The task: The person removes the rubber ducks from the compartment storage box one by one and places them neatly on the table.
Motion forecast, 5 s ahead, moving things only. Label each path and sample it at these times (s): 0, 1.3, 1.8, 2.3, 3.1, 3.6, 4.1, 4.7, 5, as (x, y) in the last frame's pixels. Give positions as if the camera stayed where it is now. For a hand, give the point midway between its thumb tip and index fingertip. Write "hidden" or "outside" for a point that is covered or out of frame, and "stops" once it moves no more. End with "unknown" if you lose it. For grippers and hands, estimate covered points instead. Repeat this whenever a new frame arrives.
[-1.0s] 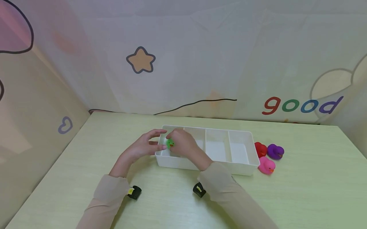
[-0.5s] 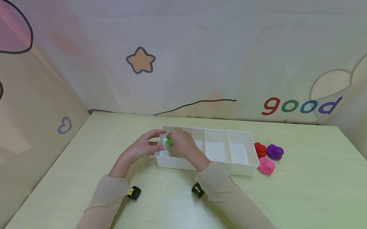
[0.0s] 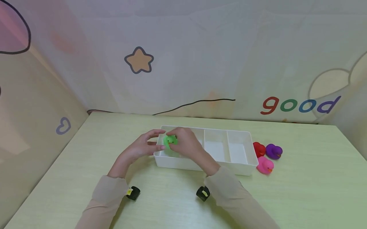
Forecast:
green rubber duck: (170, 141) (197, 133) (215, 134) (233, 136) (262, 143) (276, 150) (282, 158) (282, 165) (281, 166)
right hand: (171, 138) (198, 132) (216, 133) (232, 135) (260, 141) (274, 147) (279, 155) (280, 160) (278, 162)

